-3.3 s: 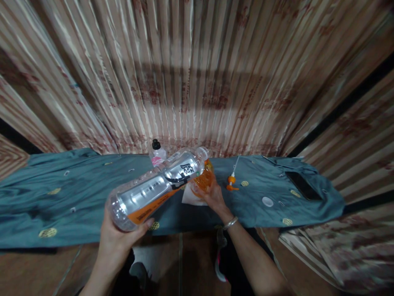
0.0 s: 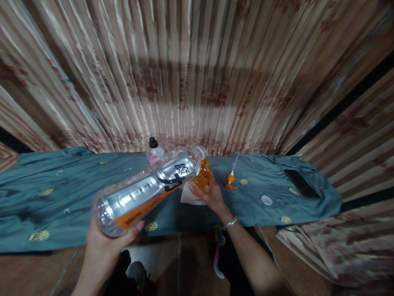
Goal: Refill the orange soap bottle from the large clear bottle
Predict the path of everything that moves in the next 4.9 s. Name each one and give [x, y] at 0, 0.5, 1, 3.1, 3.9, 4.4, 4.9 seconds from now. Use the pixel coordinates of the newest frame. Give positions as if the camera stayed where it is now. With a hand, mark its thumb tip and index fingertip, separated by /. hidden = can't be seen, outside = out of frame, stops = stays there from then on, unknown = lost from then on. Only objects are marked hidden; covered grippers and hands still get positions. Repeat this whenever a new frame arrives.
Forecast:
left hand: [139, 221]/[121, 199] [145, 215]/[123, 193] [145, 214]/[122, 191] [143, 215]/[123, 199] [145, 218]/[125, 200] [137, 218]/[127, 191] [132, 210]/[125, 190]

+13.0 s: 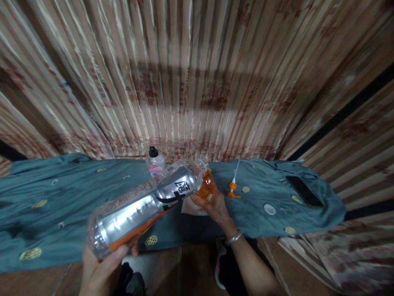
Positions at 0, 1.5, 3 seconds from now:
left hand: [135, 232]/[118, 206] [137, 238]/[117, 215] [134, 235]/[122, 226]

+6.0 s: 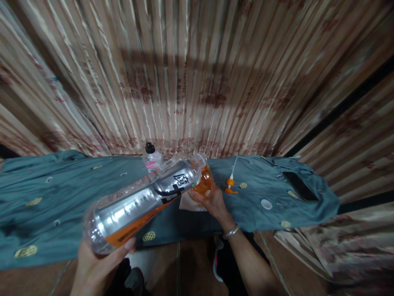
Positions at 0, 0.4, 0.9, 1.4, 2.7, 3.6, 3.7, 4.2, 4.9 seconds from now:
large clear bottle with silver and orange label: hidden [143, 203] [139, 201] [146, 194] stops

